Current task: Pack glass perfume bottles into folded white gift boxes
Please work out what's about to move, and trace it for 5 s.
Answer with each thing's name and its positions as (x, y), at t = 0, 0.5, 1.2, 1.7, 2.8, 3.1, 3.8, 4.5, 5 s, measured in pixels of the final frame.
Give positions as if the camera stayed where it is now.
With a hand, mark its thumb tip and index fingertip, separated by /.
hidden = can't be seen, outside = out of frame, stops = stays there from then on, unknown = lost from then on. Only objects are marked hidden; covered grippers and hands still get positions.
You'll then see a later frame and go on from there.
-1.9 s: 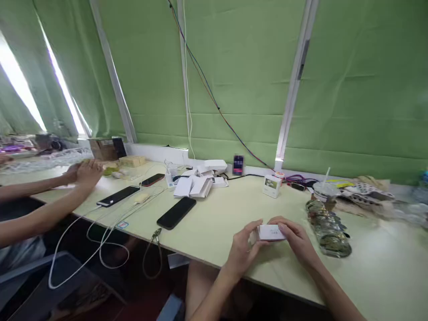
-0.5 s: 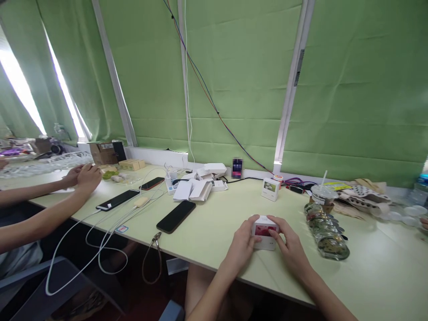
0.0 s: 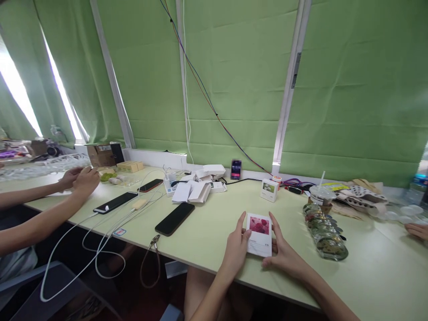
white gift box with red picture: (259, 235) (265, 229) (266, 195) (268, 194) stops
white gift box with green picture: (199, 192) (199, 192) (199, 192) (199, 192) (208, 189) (209, 188) (235, 202) (252, 223) (257, 224)
left hand: (249, 228)/(245, 213) (257, 237)/(252, 210) (264, 258)/(261, 236) (244, 238)/(247, 226) (215, 200)/(220, 195) (216, 196)/(219, 191) (236, 191)/(231, 183) (242, 199)/(237, 208) (253, 234)/(255, 210)
right hand: (263, 261)/(271, 214) (270, 242)/(270, 218) (268, 203)/(277, 188) (269, 212)/(275, 195) (267, 221)/(264, 210) (267, 221)/(263, 211) (267, 221)/(259, 211) (259, 221)/(258, 210) (268, 224)/(262, 217)

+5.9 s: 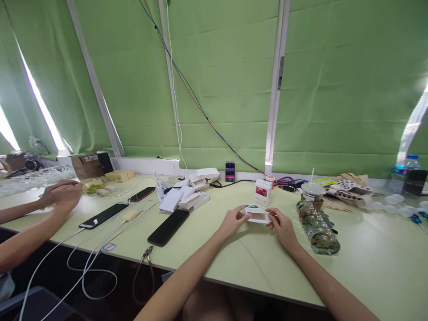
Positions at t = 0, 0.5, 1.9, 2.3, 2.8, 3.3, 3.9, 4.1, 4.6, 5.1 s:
white gift box with green picture: (257, 214) (257, 213) (257, 225) (256, 225) (254, 223) (255, 223) (253, 224) stops
left hand: (250, 215)/(248, 206) (246, 216)/(249, 205) (259, 242)/(254, 205) (258, 243)/(259, 211) (255, 241)/(253, 203) (256, 241)/(256, 209) (257, 243)/(256, 211) stops
right hand: (269, 215)/(266, 213) (271, 214)/(264, 212) (268, 221)/(262, 212) (265, 219)/(260, 218) (261, 239)/(256, 216) (261, 224)/(263, 215) (264, 218)/(263, 216) (263, 219)/(263, 218) (261, 221)/(262, 215) (260, 224)/(257, 215)

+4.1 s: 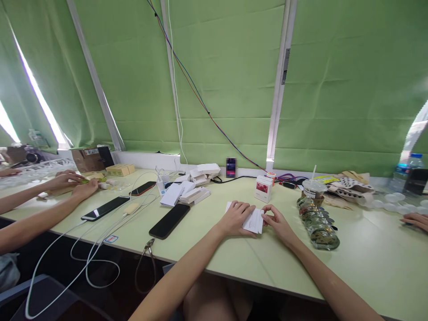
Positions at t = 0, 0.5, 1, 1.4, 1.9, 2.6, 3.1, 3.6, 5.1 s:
white gift box with green picture: (252, 219) (252, 220) (252, 220) (252, 220) (252, 221) (258, 200) (256, 208) (258, 212) (254, 216)
left hand: (257, 239)/(257, 208) (258, 238)/(257, 208) (257, 239)/(258, 209) (257, 239)/(259, 208) (256, 240)/(260, 210) (252, 214)/(242, 190) (250, 215)/(247, 195) (252, 221)/(249, 196) (257, 228)/(253, 202)
right hand: (263, 214)/(263, 213) (261, 217)/(262, 210) (261, 219)/(257, 210) (259, 222)/(254, 209) (256, 231)/(254, 211) (265, 211)/(265, 203) (264, 211)/(263, 206) (269, 211)/(268, 199) (270, 214)/(260, 210)

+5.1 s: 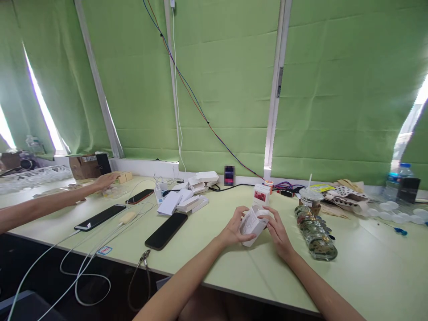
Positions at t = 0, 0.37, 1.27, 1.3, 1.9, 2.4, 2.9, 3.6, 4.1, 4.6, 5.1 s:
white gift box with green picture: (253, 226) (253, 224) (253, 221) (253, 221) (250, 224) (250, 218) (252, 219) (260, 216) stops
left hand: (255, 238)/(251, 211) (256, 238)/(251, 205) (255, 237)/(251, 209) (255, 237)/(251, 209) (254, 234)/(250, 208) (247, 220)/(252, 212) (250, 226)/(247, 210) (251, 231)/(250, 214) (251, 232)/(248, 216) (239, 215)/(238, 217) (235, 208)/(233, 218)
right hand: (269, 223)/(259, 219) (267, 229)/(258, 222) (262, 226)/(260, 229) (262, 226)/(260, 229) (257, 226)/(254, 211) (271, 216)/(261, 208) (269, 219)/(265, 209) (264, 219)/(264, 213) (268, 225)/(267, 211) (277, 216)/(279, 215) (277, 224)/(277, 217)

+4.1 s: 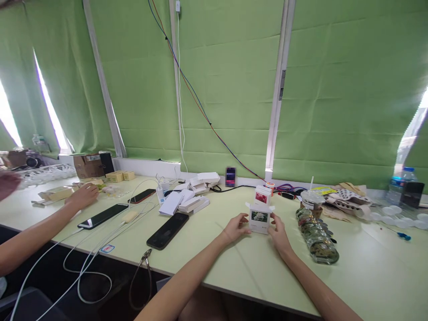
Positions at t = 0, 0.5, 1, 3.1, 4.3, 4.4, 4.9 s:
round glass perfume bottle: (324, 253) (324, 253) (324, 253) (324, 253) (324, 253) (322, 252) (319, 242)
left hand: (252, 234)/(249, 218) (240, 216)/(239, 218) (237, 209)/(235, 219) (254, 234)/(247, 242) (254, 237)/(251, 242) (259, 241)/(258, 240) (270, 254)/(268, 242)
right hand: (269, 227)/(269, 212) (279, 218)/(281, 217) (279, 226)/(278, 219) unknown

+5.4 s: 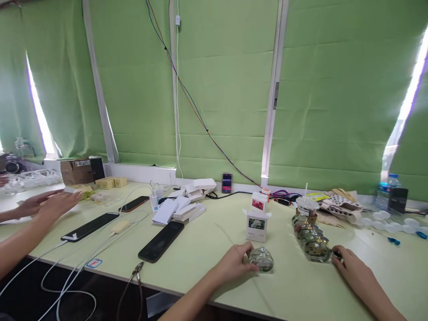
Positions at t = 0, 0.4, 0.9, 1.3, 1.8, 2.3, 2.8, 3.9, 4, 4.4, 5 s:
small black bottle cap: (337, 254) (350, 252) (299, 259) (297, 262) (296, 262) (296, 262) hidden hidden hidden hidden hidden
plain white cardboard insert: (189, 211) (189, 211) (189, 211) (189, 211) (189, 211) (190, 212) (247, 228) (282, 272) (283, 273) (277, 265) (277, 268)
left hand: (258, 272)/(254, 260) (252, 270)/(253, 260) (250, 224)/(251, 212) (249, 233)/(254, 241) (256, 226)/(255, 210) (187, 215)/(191, 214) (221, 237)/(226, 243) (265, 274)/(268, 247) (269, 279)/(270, 250) (261, 275)/(267, 251) (262, 281)/(265, 257)
right hand: (333, 255)/(332, 254) (344, 254)/(343, 249) (296, 262)/(292, 257) (293, 265)/(288, 259) (293, 267)/(291, 253) (301, 260)/(297, 249) (278, 265)/(280, 239) (297, 259)/(289, 274) (298, 257)/(292, 274) (292, 256)/(288, 242) (292, 255)/(288, 249)

